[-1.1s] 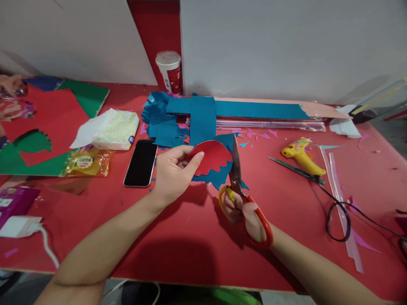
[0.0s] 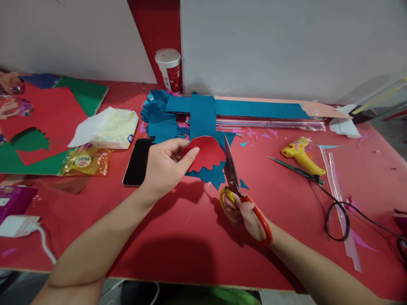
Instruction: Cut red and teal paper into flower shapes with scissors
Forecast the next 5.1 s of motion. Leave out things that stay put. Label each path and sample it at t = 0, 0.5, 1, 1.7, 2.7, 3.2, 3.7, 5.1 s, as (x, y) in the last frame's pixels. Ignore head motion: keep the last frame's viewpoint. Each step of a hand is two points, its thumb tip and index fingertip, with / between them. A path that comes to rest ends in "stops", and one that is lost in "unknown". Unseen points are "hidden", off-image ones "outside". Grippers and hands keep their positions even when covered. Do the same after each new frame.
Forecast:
scalloped red paper stacked on teal paper: (206, 155) (204, 154) (204, 155) (204, 156) (203, 153) (199, 153) stops
left hand: (199, 149)/(197, 151) (195, 148)/(194, 147) (196, 149)/(197, 147) (195, 150)/(196, 148) (195, 148)/(197, 143) (192, 148)/(196, 141) (193, 148)/(195, 141) (192, 147)/(194, 136)
right hand: (247, 203)/(233, 210) (245, 204)/(234, 213) (245, 206)/(232, 213) (247, 208)/(233, 213) (241, 206)/(234, 215) (237, 206)/(236, 215) unknown

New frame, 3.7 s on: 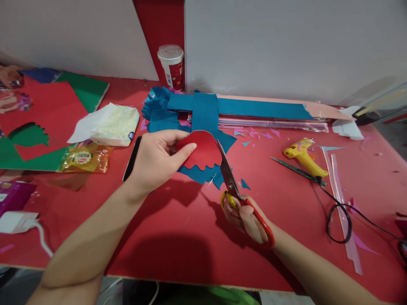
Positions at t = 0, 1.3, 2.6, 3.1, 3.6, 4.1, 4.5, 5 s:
scalloped red paper stacked on teal paper: (202, 152) (199, 151) (196, 159) (201, 166) (202, 167) (206, 170) (207, 169) (210, 170)
left hand: (196, 146)/(198, 139) (195, 145)/(197, 134) (193, 153)/(198, 140) (198, 159)/(204, 142) (201, 159)/(205, 144) (205, 161)/(206, 147) (207, 163)/(207, 150) (211, 164)/(209, 152)

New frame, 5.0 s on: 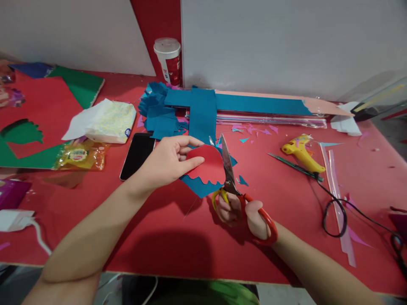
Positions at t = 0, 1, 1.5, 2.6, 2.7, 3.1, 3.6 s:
scalloped red paper stacked on teal paper: (207, 166) (211, 165) hidden (194, 169) (194, 169) (191, 170) (189, 170)
right hand: (260, 201)/(231, 212) (266, 200)/(232, 213) (255, 200)/(231, 212) (244, 202)/(234, 215) (243, 203)/(233, 216) (241, 204)/(232, 218) (239, 204)/(237, 218)

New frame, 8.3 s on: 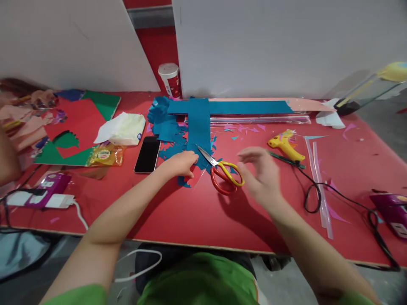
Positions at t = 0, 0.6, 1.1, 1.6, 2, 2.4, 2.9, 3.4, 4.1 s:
scalloped red paper stacked on teal paper: (189, 175) (194, 174) (195, 172) (194, 172) (202, 160) (213, 140) (212, 146) (210, 149) (209, 149)
left hand: (192, 177)/(194, 166) (191, 174)/(192, 170) (191, 172)/(192, 170) (192, 176)/(195, 168) (202, 156)/(204, 162) (212, 134)/(215, 134) (214, 138)/(213, 139) (215, 144)/(211, 146) (214, 145)/(212, 147)
right hand: (233, 164)/(231, 160) (221, 173)/(218, 174) (197, 175)/(202, 171) (197, 170)/(197, 172) (209, 153)/(207, 155) (224, 138)/(225, 140) (220, 144)/(221, 146) (218, 148)/(220, 152) (217, 149)/(220, 153)

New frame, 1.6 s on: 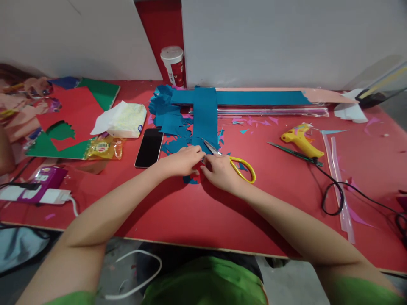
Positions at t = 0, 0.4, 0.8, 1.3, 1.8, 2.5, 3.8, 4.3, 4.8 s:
scissors with red and yellow handles: (226, 160) (226, 160) (226, 160) (226, 160) (226, 160) (226, 160) (244, 148) (254, 154) (251, 157)
scalloped red paper stacked on teal paper: (200, 167) (210, 154) (224, 131) (224, 138) (221, 142) (221, 142) (216, 144) (226, 170) (225, 172)
left hand: (197, 171)/(201, 163) (210, 150)/(211, 157) (224, 123)/(225, 125) (226, 128)/(224, 130) (228, 136)/(222, 138) (227, 135)/(223, 139) (217, 138)/(215, 139) (230, 165)/(223, 169) (230, 165)/(221, 171)
right hand: (203, 166)/(203, 167) (218, 146)/(216, 149) (237, 129)/(238, 131) (233, 135)/(234, 139) (231, 140)/(232, 145) (230, 141)/(232, 145) (232, 165)/(238, 166) (240, 165)/(241, 166) unknown

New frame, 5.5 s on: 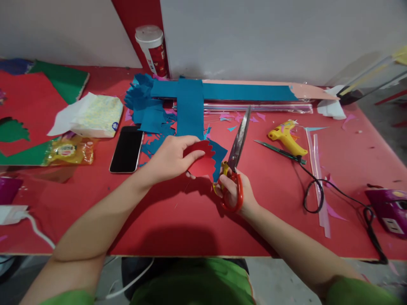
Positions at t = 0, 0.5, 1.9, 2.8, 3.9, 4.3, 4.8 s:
scissors with red and yellow handles: (232, 165) (237, 169) (223, 171) (222, 173) (226, 175) stops
scalloped red paper stacked on teal paper: (205, 159) (211, 165) (172, 120) (191, 141) stops
left hand: (206, 151)/(202, 154) (216, 164)/(214, 160) (188, 125)/(180, 124) (202, 140)/(199, 143) stops
right hand: (217, 175)/(218, 176) (216, 174)/(221, 178) (233, 190)/(200, 181) (227, 208)/(201, 184) (242, 200)/(214, 196) (244, 198)/(216, 198) (241, 196)/(218, 198)

